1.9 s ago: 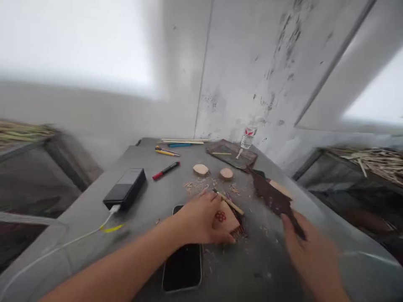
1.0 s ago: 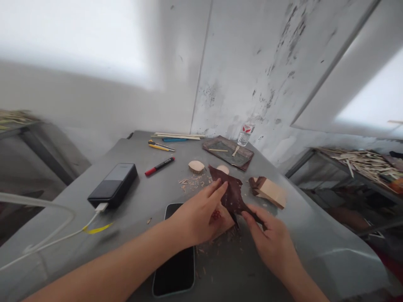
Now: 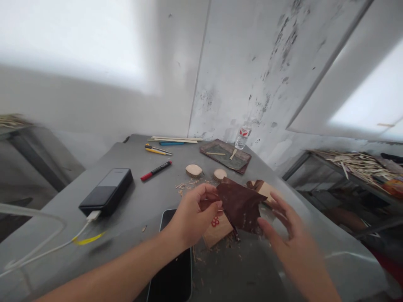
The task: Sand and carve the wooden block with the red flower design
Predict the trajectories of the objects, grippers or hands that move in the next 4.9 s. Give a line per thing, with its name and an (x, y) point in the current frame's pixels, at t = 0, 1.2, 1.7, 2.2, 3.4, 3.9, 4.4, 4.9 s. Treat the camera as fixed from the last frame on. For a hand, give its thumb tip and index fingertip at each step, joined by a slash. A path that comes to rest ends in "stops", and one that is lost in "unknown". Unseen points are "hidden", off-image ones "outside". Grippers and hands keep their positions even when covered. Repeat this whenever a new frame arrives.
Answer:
torn brown sandpaper with green back: (240, 205) (236, 217) (232, 212) (249, 225) (261, 215) (260, 208) (262, 212) (239, 198)
left hand: (225, 198)/(224, 196) (229, 237)/(229, 214) (227, 232)/(225, 217) unknown
right hand: (264, 216)/(271, 194) (241, 239)/(224, 215) (245, 238)/(225, 217) (242, 246)/(219, 226) (224, 242)/(221, 233) (228, 240)/(222, 233) (226, 243)/(220, 233) (227, 225)/(221, 219)

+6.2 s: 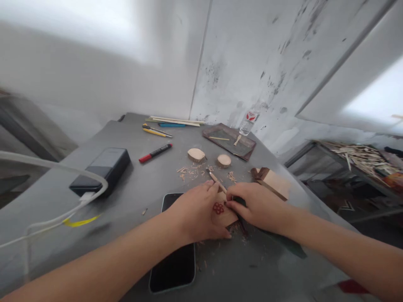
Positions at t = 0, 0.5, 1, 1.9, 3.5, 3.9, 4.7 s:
torn brown sandpaper with green back: (277, 235) (265, 241) (269, 246) (269, 239) (271, 234) (276, 249) (280, 230)
right hand: (226, 204)/(229, 202) (218, 200)/(219, 193) (220, 200)/(222, 197) (223, 197)/(224, 192) (219, 196)/(220, 192) (225, 210)/(226, 203) (254, 185)/(254, 176)

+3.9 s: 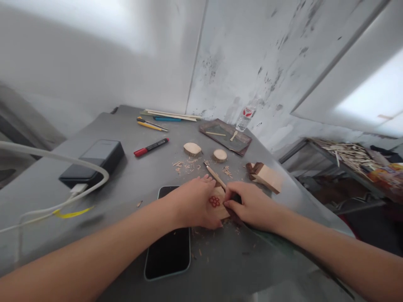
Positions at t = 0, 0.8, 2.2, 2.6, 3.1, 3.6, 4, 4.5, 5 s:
wooden block with red flower design: (218, 204) (219, 204) (224, 168) (222, 170) (227, 175) (226, 174) (214, 159) (215, 162) (217, 165)
torn brown sandpaper with green back: (268, 236) (272, 219) (275, 217) (275, 217) (275, 217) (275, 217) (262, 201) (274, 193) (264, 195)
left hand: (225, 217)/(219, 194) (224, 227)/(222, 188) (226, 169)/(225, 161) (210, 144)/(211, 144) (212, 146)/(214, 154) (224, 181)/(224, 166) (214, 165)/(213, 151) (216, 168)/(213, 154) (219, 170)/(215, 156)
right hand: (220, 202)/(221, 196) (249, 178)/(249, 169) (233, 178)/(229, 165) (230, 181)/(230, 178) (238, 176)/(234, 182) (238, 175)/(231, 182) (254, 211)/(255, 199) (285, 195)/(269, 184) (275, 194)/(263, 183)

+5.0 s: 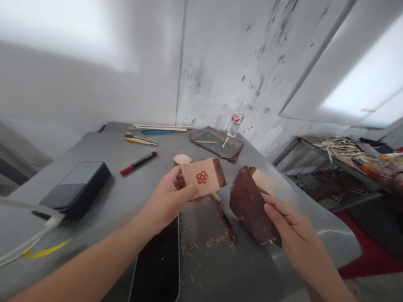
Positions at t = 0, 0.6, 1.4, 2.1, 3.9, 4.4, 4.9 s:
wooden block with red flower design: (203, 178) (205, 180) (204, 182) (206, 187) (210, 195) stops
torn brown sandpaper with green back: (252, 206) (244, 208) (230, 196) (231, 178) (238, 154) stops
gray sandpaper with yellow back: (217, 143) (217, 143) (217, 143) (217, 143) (218, 125) (233, 132) (236, 139)
left hand: (204, 184)/(201, 168) (206, 187)/(203, 171) (205, 186)/(203, 175) (209, 188)/(209, 180) (213, 192)/(213, 187) stops
right hand: (264, 202)/(253, 191) (253, 203)/(242, 193) (230, 231)/(215, 212) (249, 191)/(232, 180) (234, 130)/(237, 125) (248, 130)/(253, 127) (223, 153)/(223, 147)

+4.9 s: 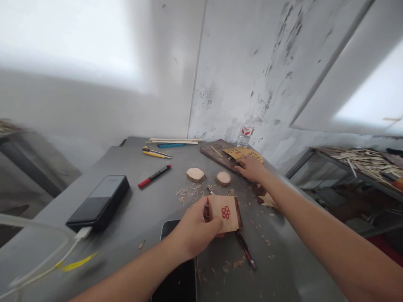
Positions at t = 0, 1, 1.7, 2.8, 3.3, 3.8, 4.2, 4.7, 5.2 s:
wooden block with red flower design: (225, 213) (224, 214) (224, 214) (223, 214) (220, 205) (221, 208) stops
large green-backed sandpaper sheet: (220, 154) hidden (211, 150) (218, 137) (318, 243) (301, 262) (289, 258) (307, 271) (295, 285)
left hand: (228, 211)/(226, 204) (229, 211)/(228, 205) (228, 211)/(227, 205) (228, 211)/(227, 205) (223, 202)/(222, 197) (225, 205)/(224, 200) stops

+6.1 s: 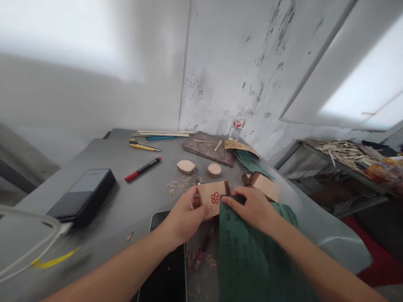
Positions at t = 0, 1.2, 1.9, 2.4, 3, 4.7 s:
wooden block with red flower design: (213, 198) (212, 194) (199, 175) (212, 201) (214, 205) hidden
left hand: (217, 197)/(218, 191) (213, 195)/(213, 187) (198, 175)/(196, 168) (214, 196)/(213, 191) (214, 204)/(213, 198) unknown
right hand: (224, 200)/(228, 199) (228, 200)/(231, 198) (215, 203)/(216, 199) (224, 208)/(227, 205) (222, 209)/(225, 206) (221, 196)/(225, 195)

